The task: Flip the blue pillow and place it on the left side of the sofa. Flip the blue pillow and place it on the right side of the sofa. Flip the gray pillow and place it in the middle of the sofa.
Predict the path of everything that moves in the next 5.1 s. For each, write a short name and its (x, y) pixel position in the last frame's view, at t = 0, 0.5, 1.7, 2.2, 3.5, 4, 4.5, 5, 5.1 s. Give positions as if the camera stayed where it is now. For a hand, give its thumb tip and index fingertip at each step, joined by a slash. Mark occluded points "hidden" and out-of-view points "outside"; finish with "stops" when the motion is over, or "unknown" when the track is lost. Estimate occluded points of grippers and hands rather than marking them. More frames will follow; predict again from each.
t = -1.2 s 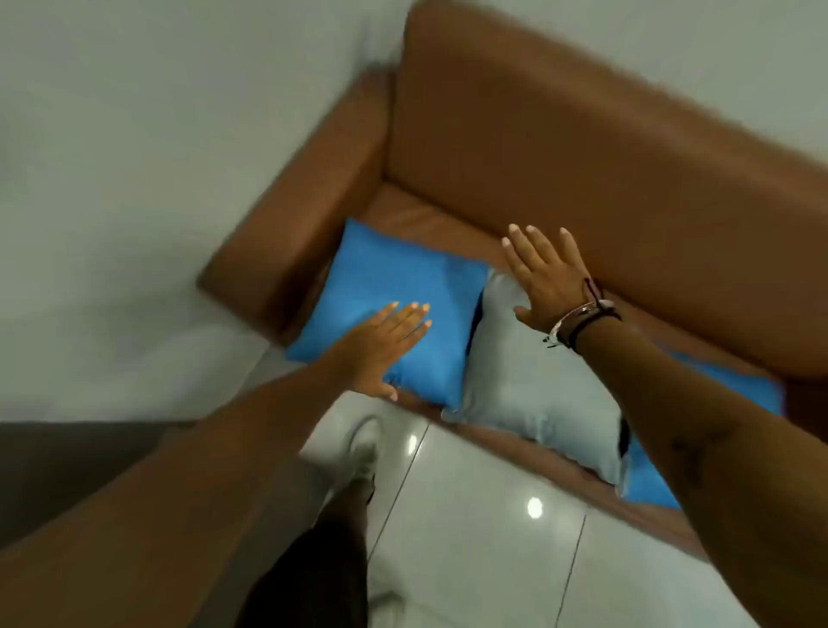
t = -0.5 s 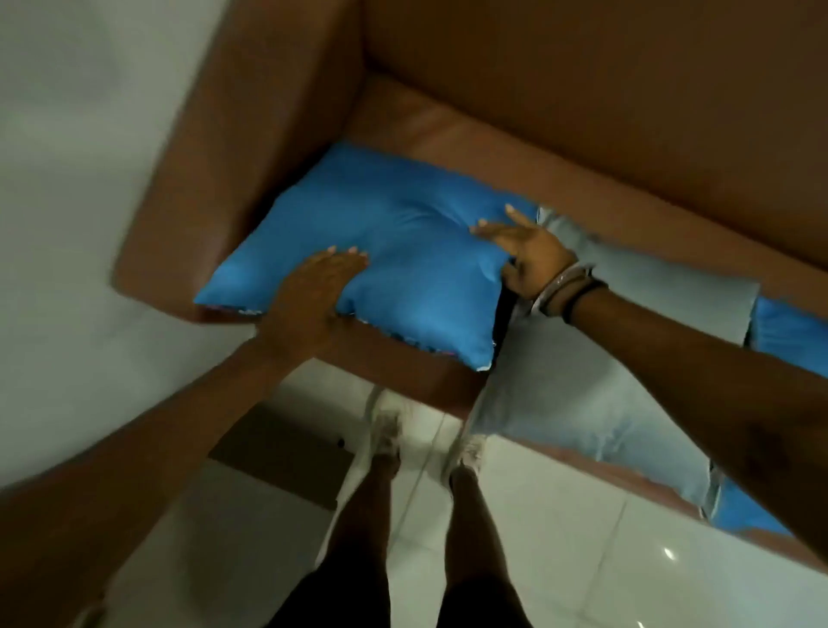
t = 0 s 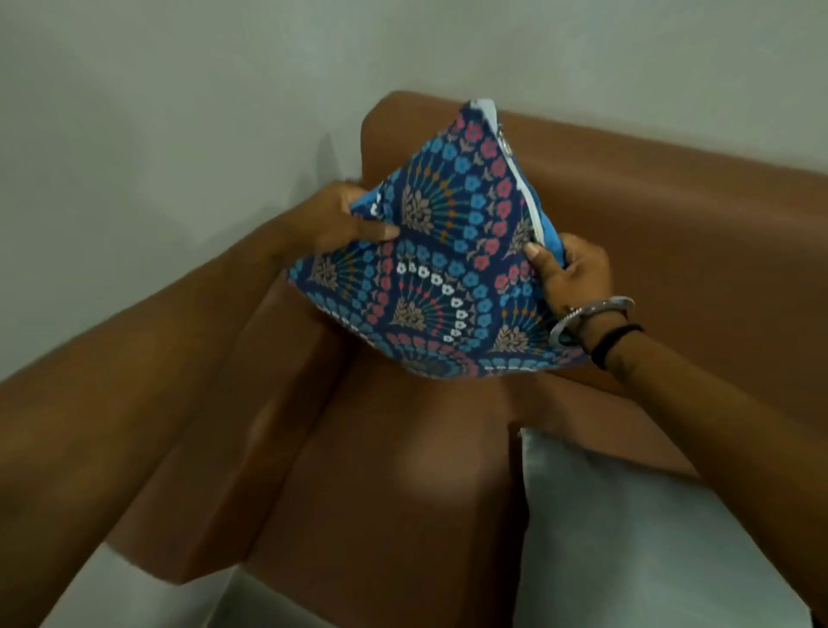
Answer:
gray pillow with floral side: (647, 544) (647, 544) (647, 544) (647, 544) (647, 544) (646, 593) (823, 483) (797, 369) (785, 369)
left hand: (399, 236)/(405, 225) (387, 213)/(386, 201) outside outside unknown
right hand: (528, 244)/(534, 261) (516, 224)/(523, 236) outside outside unknown

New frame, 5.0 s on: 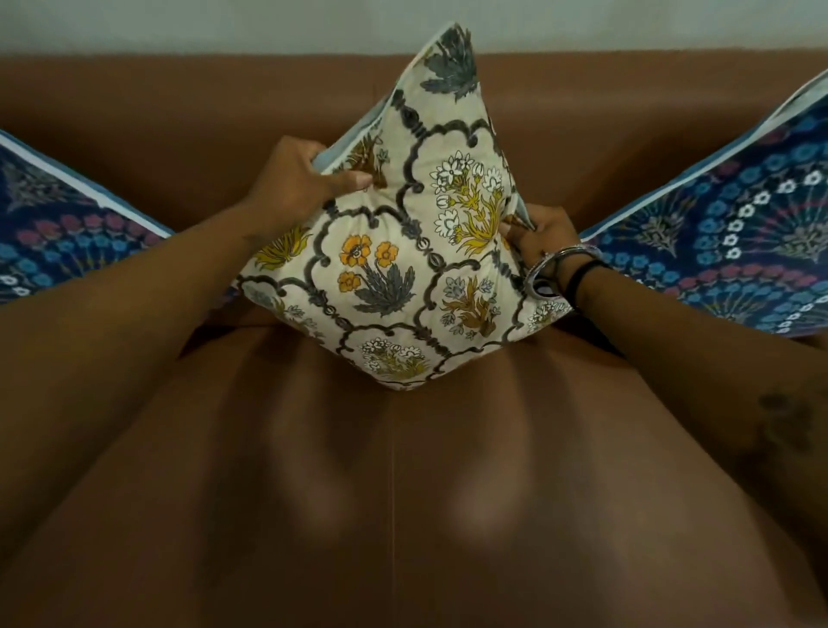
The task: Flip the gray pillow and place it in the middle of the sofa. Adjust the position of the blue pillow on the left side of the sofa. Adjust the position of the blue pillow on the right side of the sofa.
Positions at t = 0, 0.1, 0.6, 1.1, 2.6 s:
blue pillow with patterned side: (52, 233) (52, 233) (52, 233) (74, 254) hidden
blue pillow with patterned side: (737, 227) (737, 227) (737, 227) hidden (817, 197)
left hand: (368, 178)/(332, 185) (368, 178)/(334, 187) (181, 152)/(173, 134) outside (721, 230)/(664, 153)
right hand: (501, 225)/(495, 230) (497, 227)/(493, 232) (424, 230)/(440, 179) (56, 287)/(95, 216) (816, 201)/outside

